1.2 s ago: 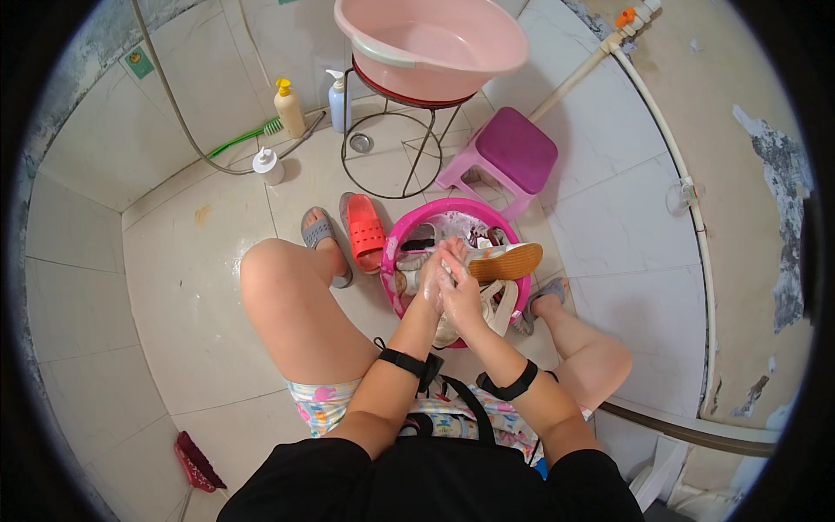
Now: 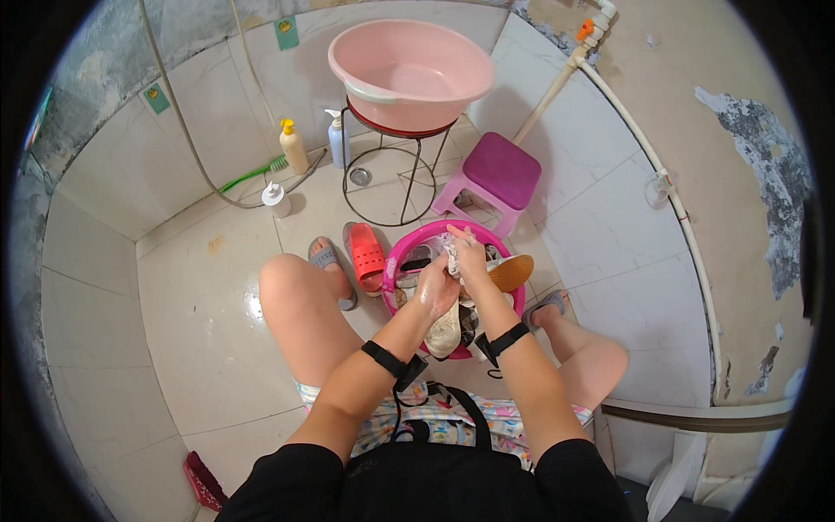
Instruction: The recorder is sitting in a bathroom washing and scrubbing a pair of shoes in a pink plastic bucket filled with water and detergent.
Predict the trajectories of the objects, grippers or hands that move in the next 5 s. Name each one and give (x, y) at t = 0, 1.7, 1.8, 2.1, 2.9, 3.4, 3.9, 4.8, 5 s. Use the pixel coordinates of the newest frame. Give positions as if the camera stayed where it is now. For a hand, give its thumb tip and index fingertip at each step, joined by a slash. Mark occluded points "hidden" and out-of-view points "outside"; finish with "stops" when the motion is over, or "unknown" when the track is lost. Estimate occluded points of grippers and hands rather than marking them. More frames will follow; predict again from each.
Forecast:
white shoelaces bundle: (453, 257) (430, 266) (432, 268) (454, 259) hidden hidden (440, 258) (426, 269) (421, 285)
left hand: (446, 248)/(462, 247) (421, 258)/(443, 258) (419, 256)/(441, 257) (402, 248)/(413, 254) (394, 251)/(411, 255) (393, 253)/(409, 255) (407, 256)/(417, 263) (424, 256)/(439, 253) (420, 262)/(439, 253)
right hand: (457, 238)/(452, 224) (429, 254)/(430, 259) (430, 251)/(431, 258) (446, 247)/(451, 249) (440, 272)/(442, 269) (431, 282)/(436, 273) (449, 254)/(443, 255) (417, 277)/(419, 265) (409, 276)/(408, 268)

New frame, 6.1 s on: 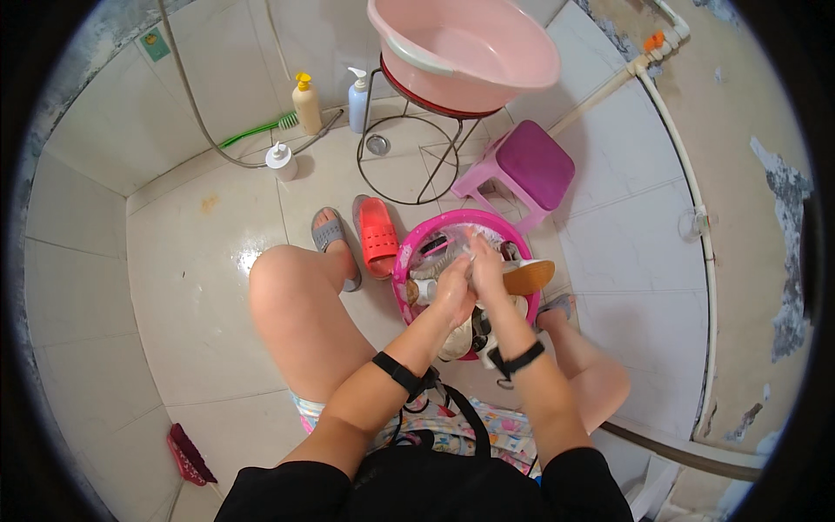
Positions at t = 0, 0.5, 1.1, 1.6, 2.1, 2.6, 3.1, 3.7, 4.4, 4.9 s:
white shoelaces bundle: (470, 265) (459, 275) (455, 256) (452, 261) (453, 264) (454, 267) (454, 277) (458, 267) (468, 273) (446, 263)
left hand: (458, 251)/(473, 248) (442, 252)/(468, 259) (418, 244)/(428, 249) (423, 242)/(436, 245) (421, 245)/(436, 248) (418, 246)/(431, 249) (444, 250)/(456, 252) (451, 252)/(465, 253) (463, 242)/(476, 253) (441, 243)/(451, 241)
right hand: (467, 241)/(458, 234) (467, 252)/(459, 266) (458, 248)/(460, 246) (454, 264)/(457, 258) (449, 261)/(453, 259) (441, 259)/(440, 250) (444, 273)/(450, 281) (461, 246)/(456, 239) (481, 245)/(456, 251) (457, 259)/(450, 241)

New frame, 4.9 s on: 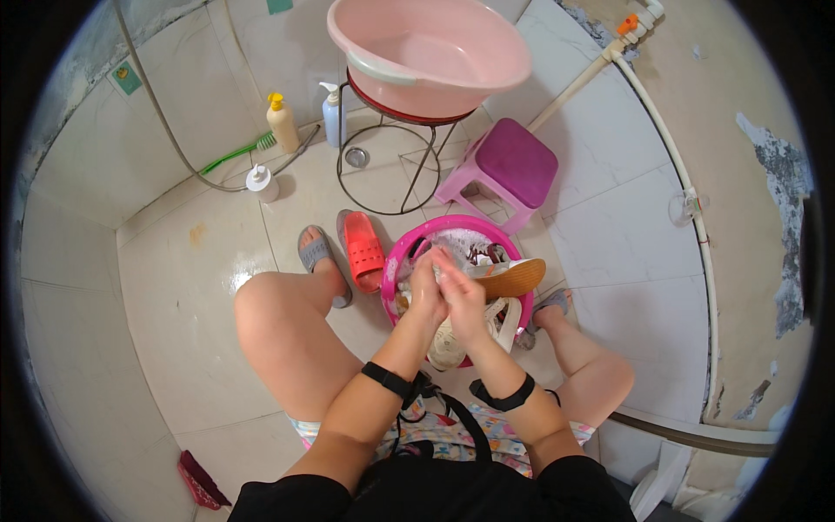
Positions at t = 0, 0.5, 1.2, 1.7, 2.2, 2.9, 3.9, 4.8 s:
white shoelaces bundle: (438, 274) hidden hidden (456, 277) (451, 275) (443, 267) (440, 264) hidden
left hand: (433, 253)/(443, 251) (436, 257)/(448, 250) (433, 255)/(448, 249) (416, 254)/(455, 258) (426, 258)/(452, 260) (403, 256)/(420, 261) (414, 256)/(426, 260) (428, 256)/(444, 255)
right hand: (449, 270)/(440, 252) (443, 272)/(437, 253) (437, 274)/(434, 254) (441, 270)/(445, 258) (455, 245)/(452, 262) (444, 275)/(447, 271) (450, 264)/(449, 263) (436, 266)/(437, 246)

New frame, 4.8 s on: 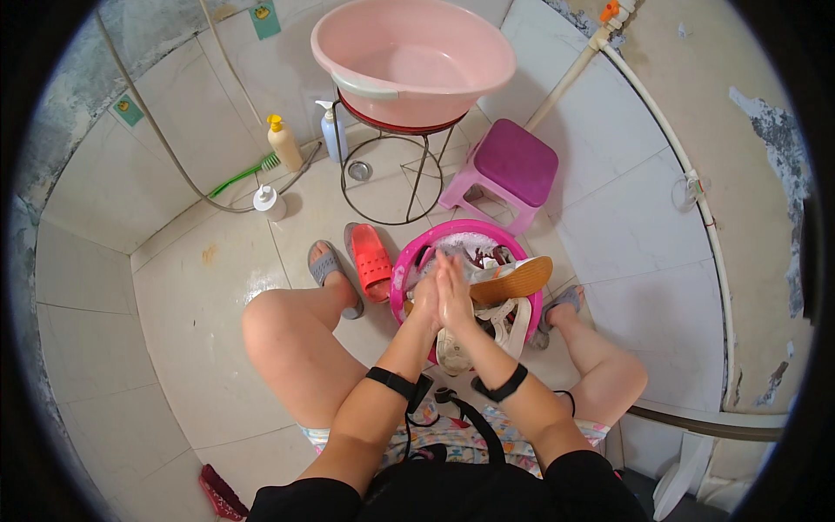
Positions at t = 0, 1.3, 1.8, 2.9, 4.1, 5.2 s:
white shoelaces bundle: hidden (459, 287) hidden (494, 259) (524, 177) (524, 177)
pink and black scrub brush: (425, 257) (425, 257) (425, 257) hidden hidden (498, 272)
left hand: (434, 263)/(450, 261) (446, 270)/(479, 276) (456, 279)/(480, 286) (474, 243)/(489, 253) (414, 215)/(421, 222) (445, 299)/(440, 290)
right hand: (441, 272)/(442, 252) (461, 273)/(460, 280) (467, 282)/(463, 294) (497, 262)/(496, 245) (419, 267)/(436, 250) (498, 272)/(502, 268)

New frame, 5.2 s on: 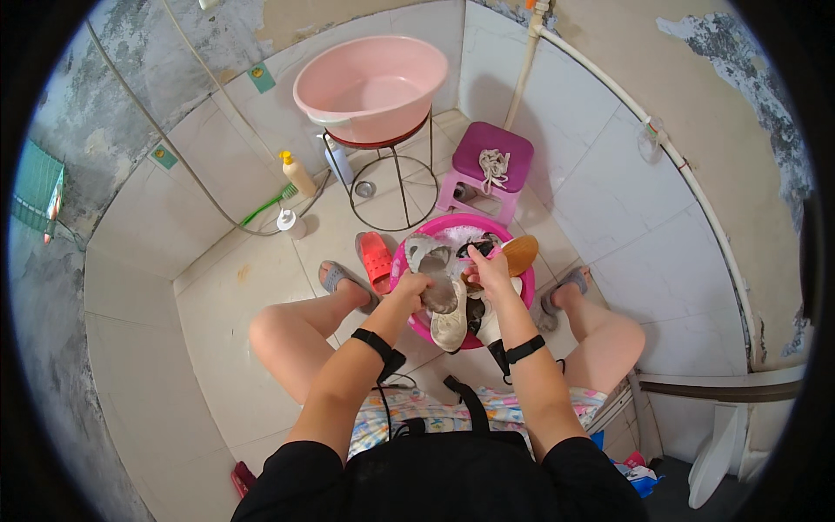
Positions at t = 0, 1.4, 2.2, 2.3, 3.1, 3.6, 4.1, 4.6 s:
gray slide slipper: (429, 268) (428, 285) (428, 303) (427, 303) (415, 298) (403, 313) (405, 307) (403, 300)
pink and black scrub brush: (474, 251) (448, 242) (416, 270) (417, 266) (442, 240) (408, 280) (414, 266) (416, 255)
left hand: (433, 283)/(429, 277) (428, 300)/(413, 287) (419, 304)/(414, 289) (418, 304)/(413, 289) (425, 284)/(426, 284) (427, 294)/(426, 288) (430, 288)/(429, 283) (426, 280)/(433, 280)
right hand: (468, 249)/(477, 246) (456, 255)/(454, 253) (429, 273)/(425, 264) (428, 270)/(425, 261) (444, 247)/(445, 239) (422, 287)/(417, 280) (426, 274)/(421, 263) (432, 259)/(430, 246)

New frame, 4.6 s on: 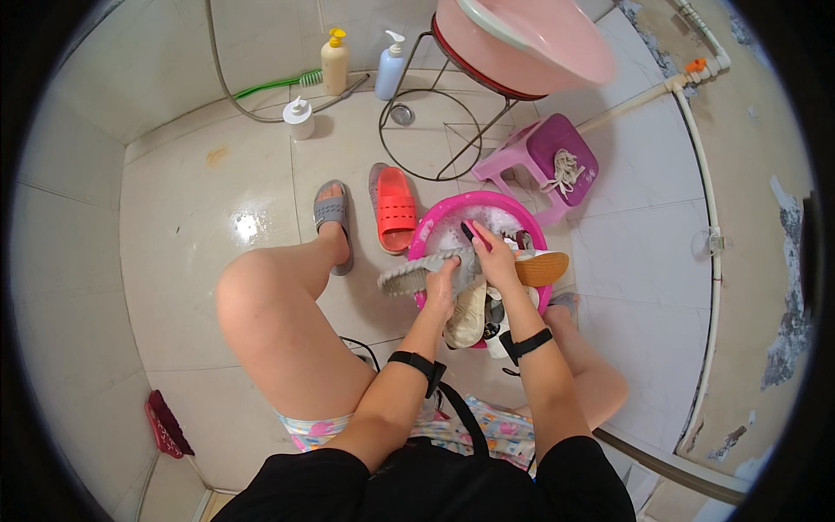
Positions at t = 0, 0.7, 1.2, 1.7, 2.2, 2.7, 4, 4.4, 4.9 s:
pink and black scrub brush: (474, 234) (481, 236) (433, 249) (438, 265) (459, 253) (456, 257) (476, 238) (446, 238) (436, 258)
left hand: (456, 259)/(459, 259) (440, 253)/(444, 259) (411, 248)/(425, 245) (413, 247)/(444, 244) (406, 247)/(436, 241) (430, 250)/(453, 252) (424, 251)/(431, 249) (421, 250)/(433, 248) (409, 253)/(432, 250)
right hand: (475, 240)/(477, 223) (482, 238)/(483, 227) (437, 266)/(428, 246) (443, 278)/(444, 255) (456, 268)/(462, 249) (454, 272)/(457, 251) (474, 243)/(474, 229) (443, 255)/(443, 237) (439, 270)/(437, 252)

